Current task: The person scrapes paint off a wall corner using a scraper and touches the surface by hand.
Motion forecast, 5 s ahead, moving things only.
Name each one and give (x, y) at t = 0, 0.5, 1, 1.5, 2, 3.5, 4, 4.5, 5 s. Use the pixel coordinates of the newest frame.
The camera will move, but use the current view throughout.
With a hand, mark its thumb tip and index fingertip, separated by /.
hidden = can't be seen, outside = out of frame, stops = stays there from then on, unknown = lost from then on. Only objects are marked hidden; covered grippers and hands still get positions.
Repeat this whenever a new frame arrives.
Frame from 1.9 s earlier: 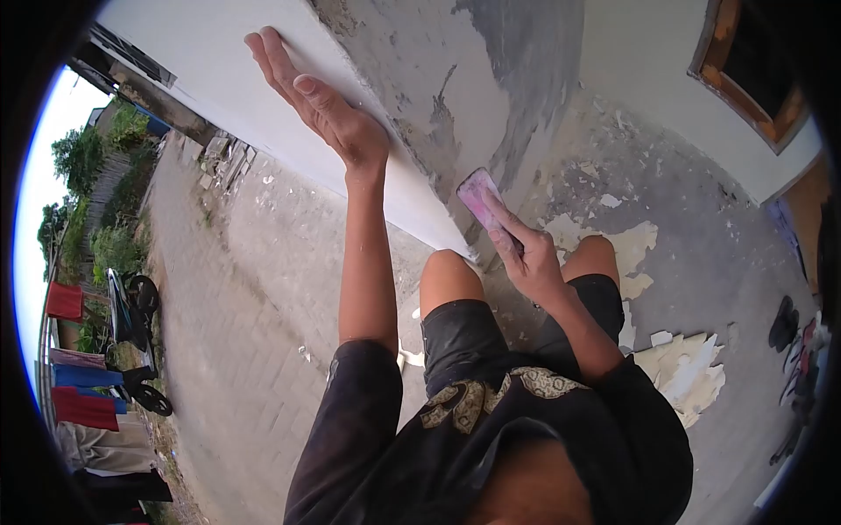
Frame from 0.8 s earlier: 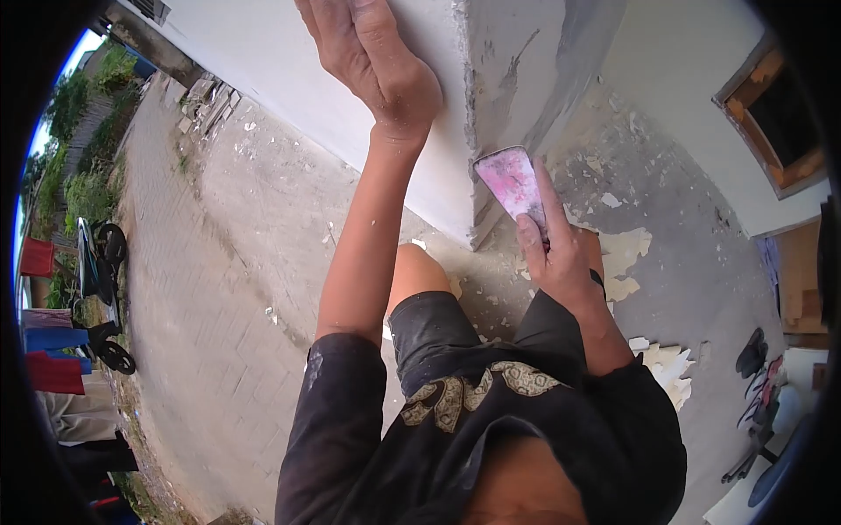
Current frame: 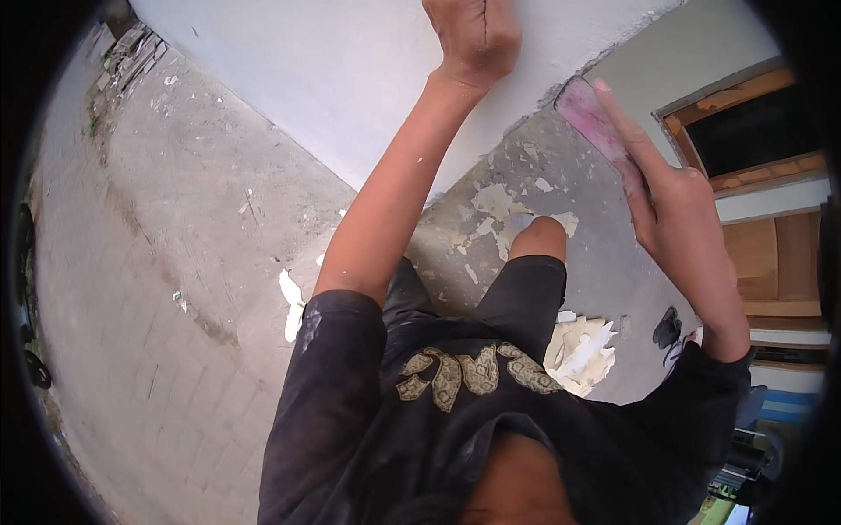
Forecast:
pink-stained metal paint scraper with black handle: (608, 140) (587, 135) (553, 193) (600, 232) (642, 224) (611, 128) (587, 124) (582, 118) (570, 116)
right hand: (623, 166)/(597, 87) (609, 167)/(567, 91) (581, 226)/(541, 145) (644, 243)/(619, 216) (702, 153)/(680, 162) (789, 313)/(735, 145) (784, 320)/(723, 159) (758, 326)/(702, 161) (762, 344)/(703, 153)

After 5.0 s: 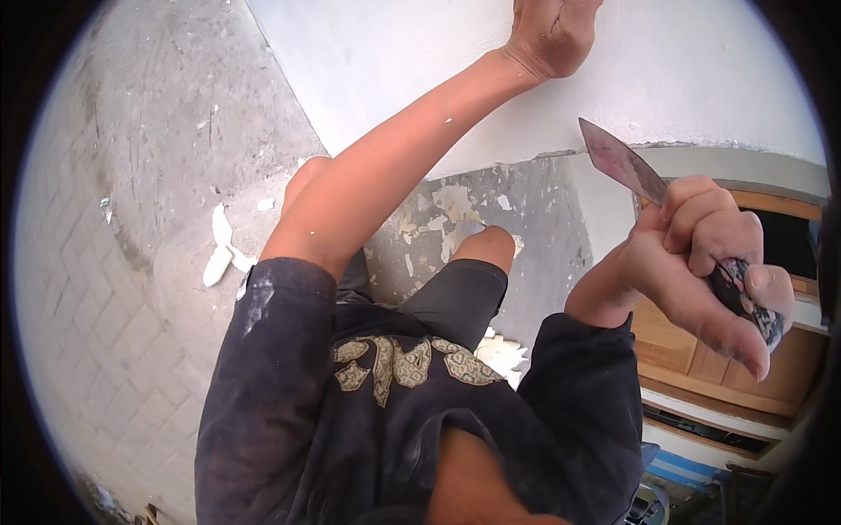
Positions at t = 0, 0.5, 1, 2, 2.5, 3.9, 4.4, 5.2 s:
pink-stained metal paint scraper with black handle: (661, 194) (658, 185) (667, 192) (664, 193) (653, 189) (646, 246) (674, 200) (664, 198)
right hand: (733, 412)/(755, 286) (734, 406)/(759, 270) (751, 386)/(757, 277) (732, 403)/(747, 303) (728, 405)/(740, 296) (731, 352)/(730, 290) (764, 361)/(770, 248) (744, 385)/(754, 278)

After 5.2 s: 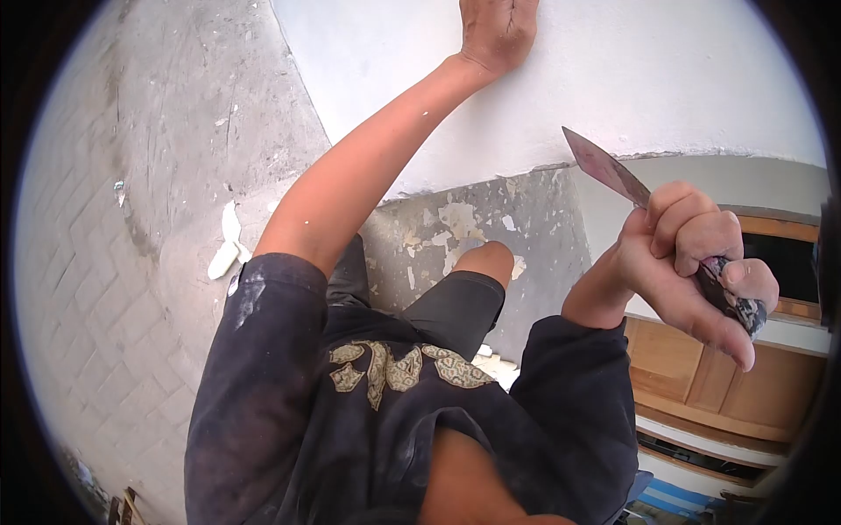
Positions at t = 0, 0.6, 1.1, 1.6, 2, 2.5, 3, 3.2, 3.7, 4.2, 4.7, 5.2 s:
pink-stained metal paint scraper with black handle: (644, 198) (593, 206) (549, 197) (570, 212) (551, 206) (548, 205) (529, 235) (522, 261) (511, 273) (587, 229) (605, 203) (634, 195)
right hand: (733, 384)/(735, 269) (667, 362)/(650, 253) (636, 348)/(616, 240) (631, 372)/(628, 272) (614, 375)/(613, 279) (619, 274)/(587, 196) (521, 225)/(520, 218) (550, 246)/(539, 253) (500, 317)/(507, 277) (566, 271)/(594, 248) (575, 249)/(609, 224) (601, 244)/(635, 218)

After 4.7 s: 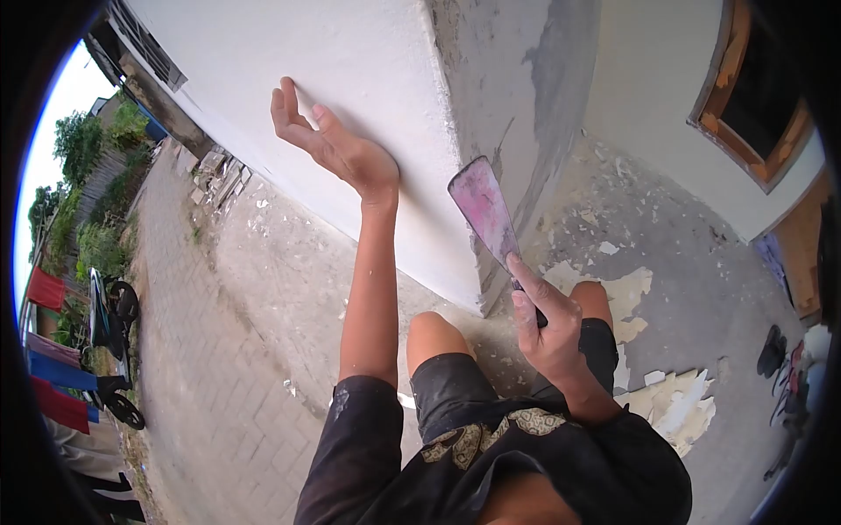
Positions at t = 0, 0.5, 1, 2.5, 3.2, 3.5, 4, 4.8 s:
pink-stained metal paint scraper with black handle: (502, 241) (500, 218) (505, 245) (507, 246) (512, 244) (512, 247) (509, 239) (511, 228)
right hand: (514, 295)/(511, 258) (514, 281)/(511, 239) (521, 296)/(520, 257) (522, 293)/(521, 256) (523, 291)/(524, 251) (523, 293)/(521, 257) (521, 284)/(519, 245) (524, 277)/(516, 238)

